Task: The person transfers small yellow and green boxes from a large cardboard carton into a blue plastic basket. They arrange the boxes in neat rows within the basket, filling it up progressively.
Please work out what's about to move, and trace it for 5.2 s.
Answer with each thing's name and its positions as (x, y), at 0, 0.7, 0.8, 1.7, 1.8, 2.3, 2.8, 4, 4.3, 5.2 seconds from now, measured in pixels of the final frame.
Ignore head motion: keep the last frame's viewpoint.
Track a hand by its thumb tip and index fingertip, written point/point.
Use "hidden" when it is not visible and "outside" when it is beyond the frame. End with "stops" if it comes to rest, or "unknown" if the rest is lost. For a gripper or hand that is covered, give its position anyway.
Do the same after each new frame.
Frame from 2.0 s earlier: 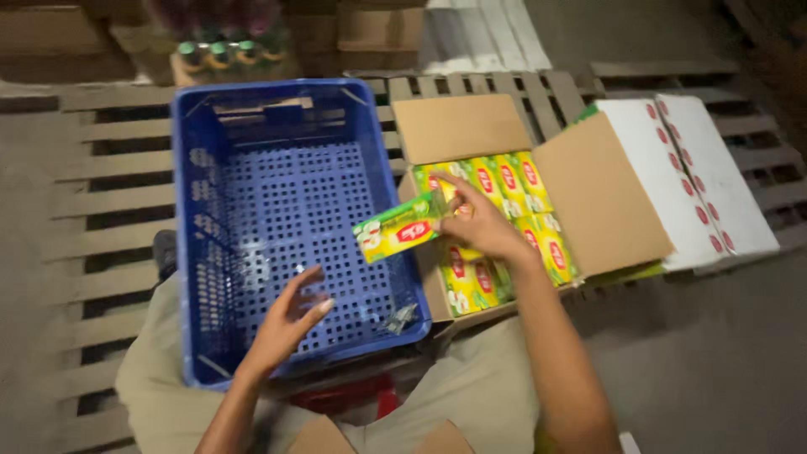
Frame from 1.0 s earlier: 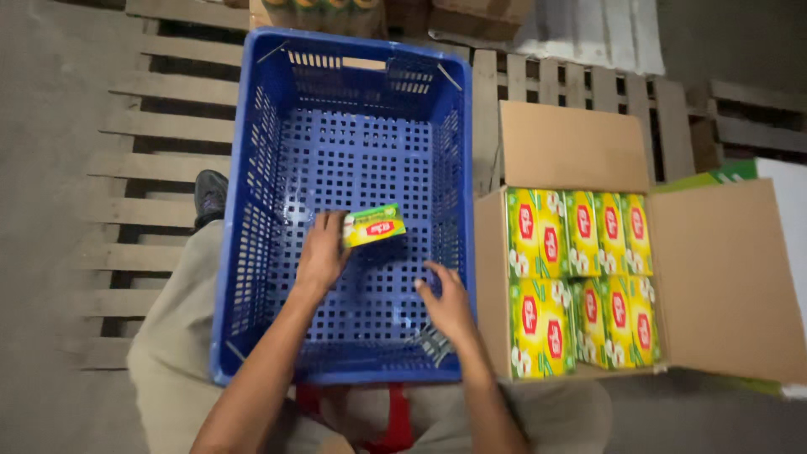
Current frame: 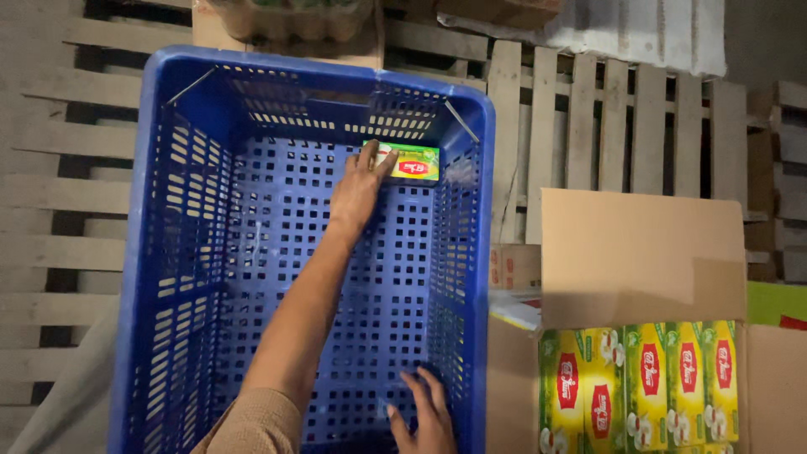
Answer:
left hand: (361, 182)/(394, 149) (380, 153)/(373, 143) (376, 151)/(371, 144) (383, 164)/(359, 151) (385, 154)/(362, 155) (405, 179)/(367, 155) (406, 174)/(368, 159) (393, 371)/(384, 328) outside/(397, 437) outside
right hand: (393, 408)/(402, 375) (388, 413)/(398, 378) (387, 417)/(396, 380) (387, 422)/(395, 384) (388, 423)/(395, 384) (379, 420)/(388, 388) (379, 422)/(386, 389) outside outside outside

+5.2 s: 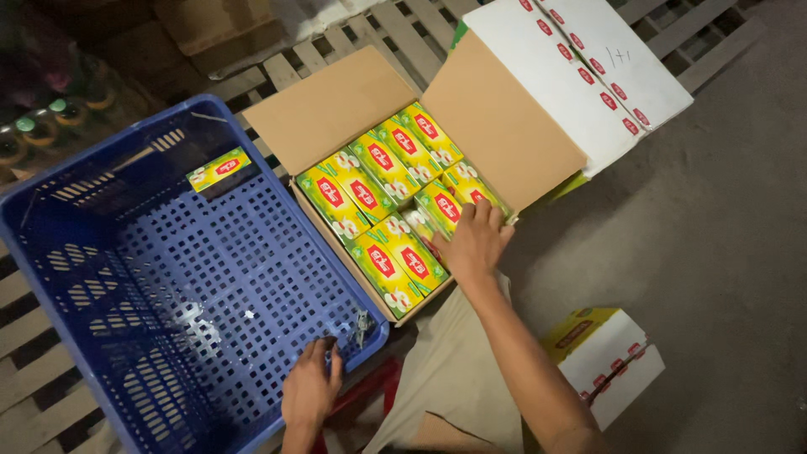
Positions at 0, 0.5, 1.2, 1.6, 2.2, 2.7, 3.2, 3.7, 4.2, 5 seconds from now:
small yellow and green tea box: (444, 208) (474, 195) (263, 319) (252, 289) (223, 194) (228, 185) stops
left hand: (336, 351)/(336, 343) (330, 350)/(331, 335) (245, 361)/(213, 315) (237, 321)/(214, 291) (213, 219)/(191, 194) (218, 207)/(197, 188) (236, 207)/(190, 191) (234, 202)/(190, 189) (244, 203)/(183, 194) (301, 270)/(285, 251)
right hand: (433, 234)/(467, 216) (472, 224)/(492, 195) (296, 329)/(259, 295) (282, 297)/(264, 262) (291, 281)/(283, 265) (301, 275)/(294, 266) (297, 270)/(292, 261) (297, 270)/(292, 261) (297, 271)/(293, 263) (288, 300)/(281, 278)

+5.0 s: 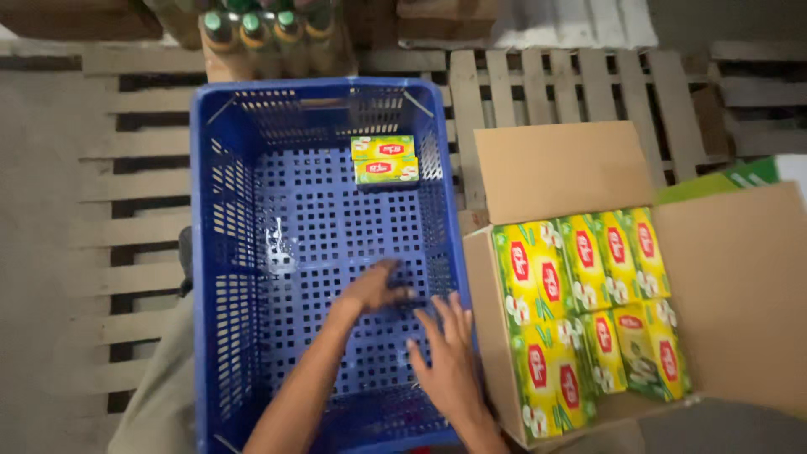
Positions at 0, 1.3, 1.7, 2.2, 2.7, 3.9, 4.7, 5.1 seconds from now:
small yellow and green tea box: (567, 376) (567, 376) (576, 370) (567, 382) (573, 378) (633, 374) (390, 292) (389, 222)
left hand: (412, 292)/(402, 260) (532, 370)/(514, 314) (536, 375)/(514, 317) (532, 373)/(511, 317) (537, 379)/(567, 350) (526, 401)/(515, 324) (365, 320)/(367, 281) (363, 240)/(371, 209)
right hand: (412, 341)/(415, 314) (568, 308)/(607, 289) (601, 339)/(600, 286) (587, 377)/(603, 353) (595, 375)/(608, 332) (639, 428)/(663, 349) (457, 328)/(459, 298) (465, 318)/(461, 296)

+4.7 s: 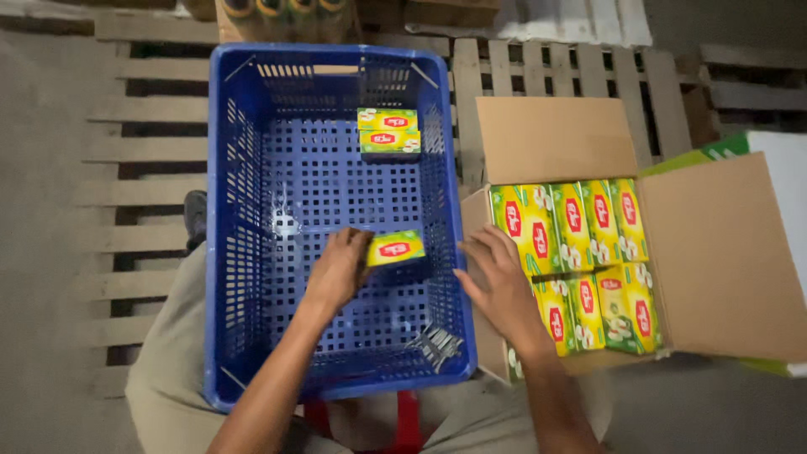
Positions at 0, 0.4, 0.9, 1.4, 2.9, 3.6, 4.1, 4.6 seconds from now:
small yellow and green tea box: (392, 248) (392, 189) (395, 163) stops
small yellow and green tea box: (642, 309) (642, 309) (642, 309) (642, 309) (642, 309) (639, 302) (621, 295) (626, 294)
left hand: (368, 271)/(371, 236) (367, 204)/(376, 174) (367, 179)/(390, 145) (384, 180)/(369, 123) (379, 147)/(352, 121) (526, 360)/(512, 306) (525, 360)/(509, 297) (530, 362)/(514, 299)
right hand: (455, 273)/(458, 245) (462, 266)/(460, 247) (466, 260)/(463, 245) (467, 263)/(464, 247) (468, 251)/(464, 239) (636, 331)/(667, 317) (614, 331)/(670, 342) (626, 325)/(657, 330)

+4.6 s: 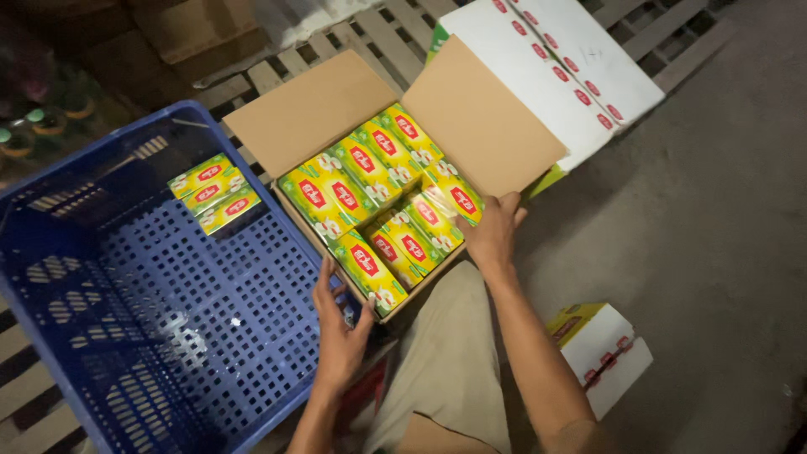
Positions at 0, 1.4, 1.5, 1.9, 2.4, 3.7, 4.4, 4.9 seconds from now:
small yellow and green tea box: (456, 194) (262, 311) (261, 309) (236, 289) (230, 232) (239, 229) stops
left hand: (370, 301)/(328, 262) (247, 341)/(215, 308) (240, 339)/(215, 307) (220, 312)/(202, 290) (222, 249)/(201, 230) (229, 241)/(217, 213) (280, 245)/(272, 224) (338, 267)/(300, 240)
right hand: (456, 219)/(479, 207) (282, 321)/(259, 281) (282, 316)/(257, 278) (270, 281)/(259, 262) (284, 276)/(275, 258) (277, 271)/(273, 259) (278, 268)/(278, 266) (416, 194)/(398, 176)

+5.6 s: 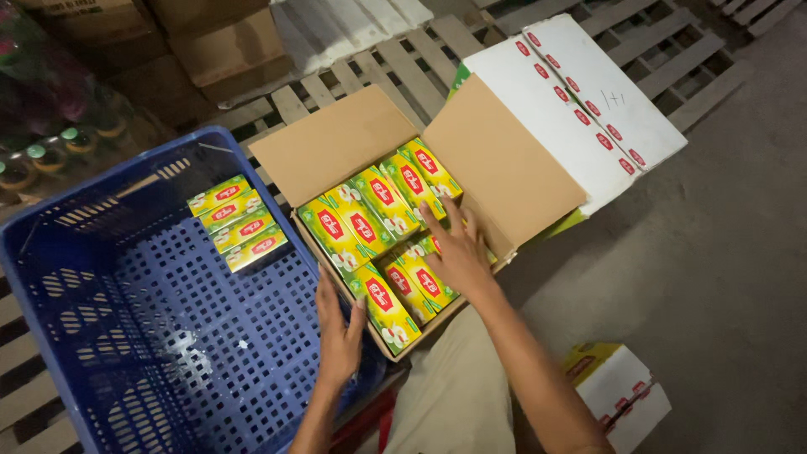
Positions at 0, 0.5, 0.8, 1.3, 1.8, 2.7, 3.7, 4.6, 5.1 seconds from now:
small yellow and green tea box: (415, 185) (412, 186) (411, 185) (420, 200) (439, 214) (248, 338) (261, 270) stops
left hand: (360, 301)/(320, 268) (359, 302)/(319, 268) (359, 301)/(320, 269) (359, 303)/(319, 269) (358, 303)/(320, 268) (252, 369)/(227, 327) (250, 285)/(258, 253) (259, 287)/(265, 252) (264, 282)/(267, 249)
right hand: (433, 253)/(423, 205) (421, 231)/(424, 213) (420, 227)/(429, 209) (427, 240)/(448, 211) (443, 243)/(461, 220) (276, 353)/(252, 306) (290, 286)/(285, 273) (298, 288)/(286, 277) (298, 284)/(284, 274)

